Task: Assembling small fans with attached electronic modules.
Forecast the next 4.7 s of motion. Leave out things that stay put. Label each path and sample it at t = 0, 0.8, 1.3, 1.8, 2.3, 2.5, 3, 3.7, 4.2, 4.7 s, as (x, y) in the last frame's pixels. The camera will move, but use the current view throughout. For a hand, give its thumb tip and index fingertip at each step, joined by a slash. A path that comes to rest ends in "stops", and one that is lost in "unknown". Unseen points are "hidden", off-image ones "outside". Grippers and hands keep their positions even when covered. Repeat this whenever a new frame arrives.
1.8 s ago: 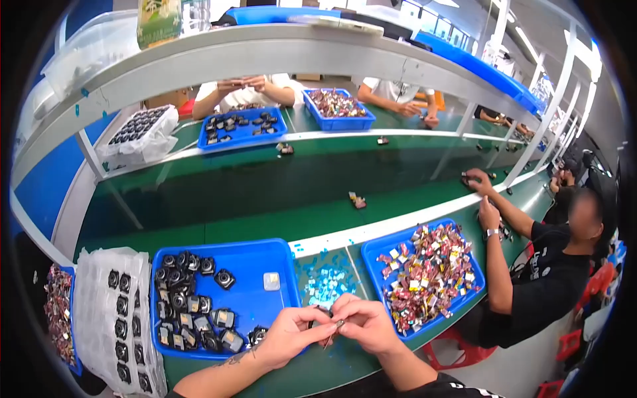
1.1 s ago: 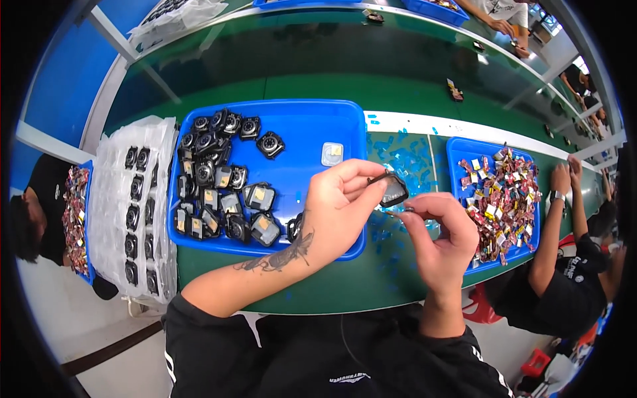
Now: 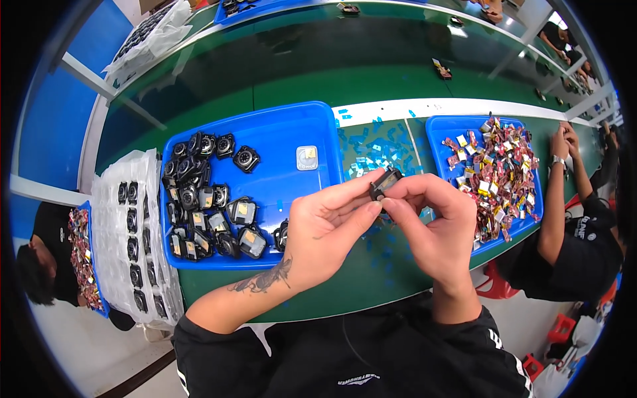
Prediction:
black square casing: (385, 183) (379, 177) (381, 195) (385, 202) (383, 191) (380, 195) (383, 186) (372, 75) (390, 76) (390, 76)
red circuit board with battery: (385, 210) (387, 210) (389, 220) (391, 224) (389, 210) (386, 211) (403, 189) (366, 70) (389, 71) (389, 71)
black square casing: (246, 158) (246, 158) (246, 158) (246, 158) (246, 158) (246, 158) (246, 158) (248, 153) (250, 149) (341, 178)
left hand: (376, 209)/(380, 168) (365, 194)/(369, 157) (374, 217)/(389, 199) (378, 219)/(391, 197) (377, 215)/(387, 186) (382, 215)/(387, 177) (382, 206)/(382, 160) (269, 162)/(262, 136) (243, 142)/(241, 136) (349, 176)/(352, 158)
right hand: (388, 202)/(394, 195) (401, 201)/(415, 186) (403, 219)/(409, 209) (402, 217)/(414, 198) (393, 205)/(409, 196) (394, 206)/(414, 195) (397, 197)/(411, 161) (372, 77)/(381, 66) (456, 145)/(455, 133) (478, 186)/(477, 176)

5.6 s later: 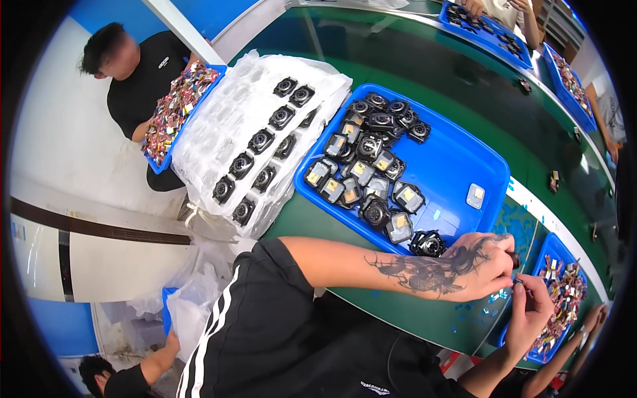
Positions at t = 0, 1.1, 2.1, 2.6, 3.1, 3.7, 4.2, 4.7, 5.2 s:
black square casing: (511, 262) (505, 258) (521, 265) (522, 266) (521, 273) (534, 267) (527, 272) (511, 282) (529, 273)
red circuit board with battery: (517, 283) (533, 265) (547, 275) (536, 273) (527, 282) (542, 286) (533, 290) (535, 283) (536, 276)
left hand: (506, 282)/(499, 277) (503, 277)/(502, 277) (495, 273)/(515, 250) (494, 276)/(514, 253) (492, 278)/(513, 263) (497, 282)/(523, 274) (491, 286)/(510, 278) (484, 297)/(485, 293) (496, 285)/(519, 262)
right hand: (518, 287)/(518, 279) (512, 285)/(521, 264) (513, 275)/(519, 271) (509, 277)/(514, 273) (511, 276)/(526, 279) (511, 294)/(518, 286) (507, 292)/(511, 291) (510, 301)/(514, 295) (501, 284)/(518, 280)

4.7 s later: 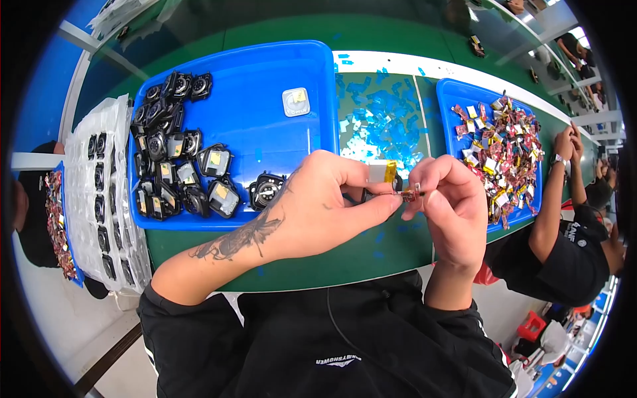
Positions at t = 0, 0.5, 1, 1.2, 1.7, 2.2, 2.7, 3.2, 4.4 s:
black square casing: (383, 186) (384, 169) (381, 161) (391, 161) (367, 98) (440, 17) stops
red circuit board with battery: (400, 186) (388, 175) (384, 171) (390, 167) (367, 110) (435, 12) stops
black square casing: hidden hidden hidden hidden hidden hidden (335, 121) (328, 141) (345, 149)
red circuit board with battery: hidden hidden hidden hidden hidden hidden hidden (490, 106) (402, 146)
left hand: (382, 208)/(385, 200) (385, 188)/(402, 141) (381, 189)/(395, 131) (382, 191)/(397, 140) (357, 143)/(354, 71) (239, 154)/(234, 131) (340, 123)/(335, 98) (346, 149)/(347, 94) (373, 160)/(385, 129)
right hand: (418, 199)/(422, 186) (397, 180)/(421, 161) (400, 180)/(424, 162) (393, 177)/(417, 159) (407, 101)/(409, 63) (410, 37)/(423, 28) (457, 116)/(463, 108) (484, 104)/(479, 87) (420, 146)/(404, 122)

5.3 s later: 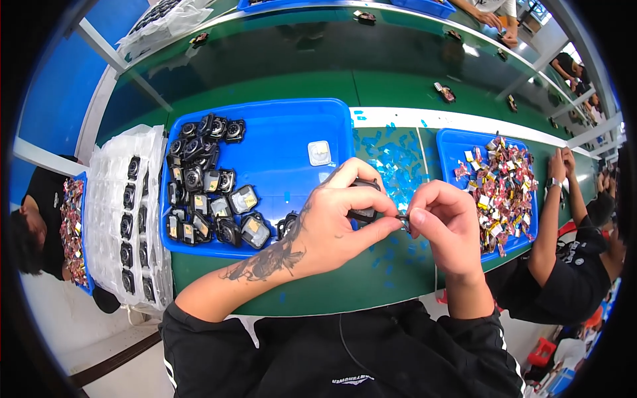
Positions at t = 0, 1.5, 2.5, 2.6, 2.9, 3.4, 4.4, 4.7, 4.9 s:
black square casing: (363, 200) (356, 207) (362, 214) (362, 214) (365, 212) (385, 189) (397, 192) (402, 198) (400, 200)
red circuit board with battery: (405, 221) (399, 204) (404, 219) (404, 219) (404, 224) (396, 218) (397, 223) (396, 216) (395, 211)
left hand: (390, 226)/(389, 215) (385, 214)/(387, 203) (386, 216)/(390, 205) (386, 216)/(390, 206) (387, 214)/(391, 192) (383, 210)/(387, 163) (382, 211)/(395, 172) (383, 216)/(402, 179) (382, 218)/(399, 180)
right hand: (411, 213)/(411, 215) (417, 192)/(420, 185) (403, 208)/(406, 193) (404, 207)/(406, 193) (405, 210)/(407, 199) (400, 211)/(400, 198) (401, 209)/(406, 206) (404, 219)/(410, 207) (401, 219)/(414, 211)

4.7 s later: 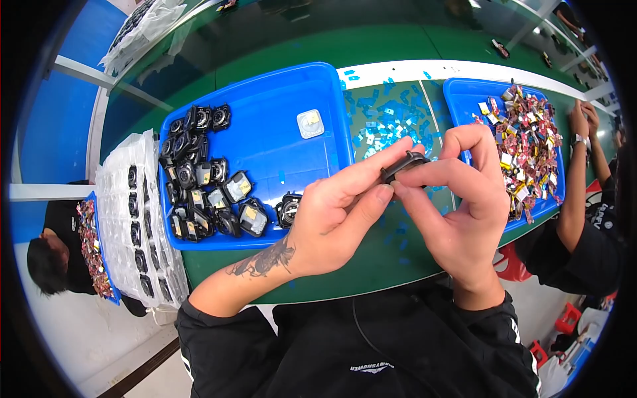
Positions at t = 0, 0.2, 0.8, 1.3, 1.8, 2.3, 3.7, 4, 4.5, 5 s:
black square casing: (403, 166) (401, 168) (370, 141) (383, 154) (394, 177) (392, 186) (374, 179) (358, 43) (404, 25) (404, 25)
red circuit board with battery: (398, 190) (396, 186) (390, 168) (396, 192) (408, 209) (404, 206) (361, 194) (346, 46) (396, 23) (396, 23)
black square casing: (237, 186) (237, 186) (237, 186) (237, 186) (237, 186) (237, 186) (237, 186) (237, 186) (251, 164) (351, 124)
left hand: (383, 190)/(402, 142) (382, 191)/(399, 144) (361, 152)/(366, 116) (379, 186)/(404, 158) (390, 208)/(404, 187) (394, 206)/(405, 188) (377, 192)/(388, 132) (252, 148)/(242, 134) (256, 165)/(243, 159) (363, 130)/(371, 97)
right hand: (409, 190)/(413, 177) (406, 190)/(418, 181) (415, 191)/(435, 142) (418, 197)/(415, 174) (429, 191)/(429, 186) (416, 194)/(424, 171) (407, 175)/(413, 126) (396, 45)/(393, 27) (456, 55)/(456, 51) (495, 107)/(504, 107)

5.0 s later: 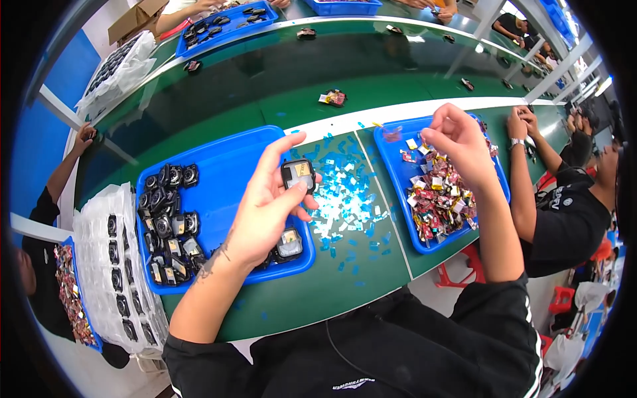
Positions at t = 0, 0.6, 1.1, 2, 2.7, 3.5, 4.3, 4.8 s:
black square casing: (298, 176) (266, 164) (262, 152) (312, 188) (296, 181) (278, 170) (315, 183) (326, 181)
red circuit board with battery: (391, 133) (345, 117) (326, 166) (342, 222) (335, 212) (320, 198) (349, 225) (341, 212)
left hand: (307, 180)/(312, 153) (286, 163)/(295, 154) (307, 174)/(304, 153) (337, 218)/(336, 205) (327, 203)/(324, 194) (315, 187)/(316, 177) (320, 198)/(327, 158) (325, 207)/(331, 164)
right hand: (420, 141)/(429, 139) (352, 116)/(358, 108) (326, 159)/(338, 154) (345, 195)/(348, 203) (335, 200)/(332, 181) (363, 191)/(364, 180) (351, 203)/(344, 188) (339, 196)/(337, 189)

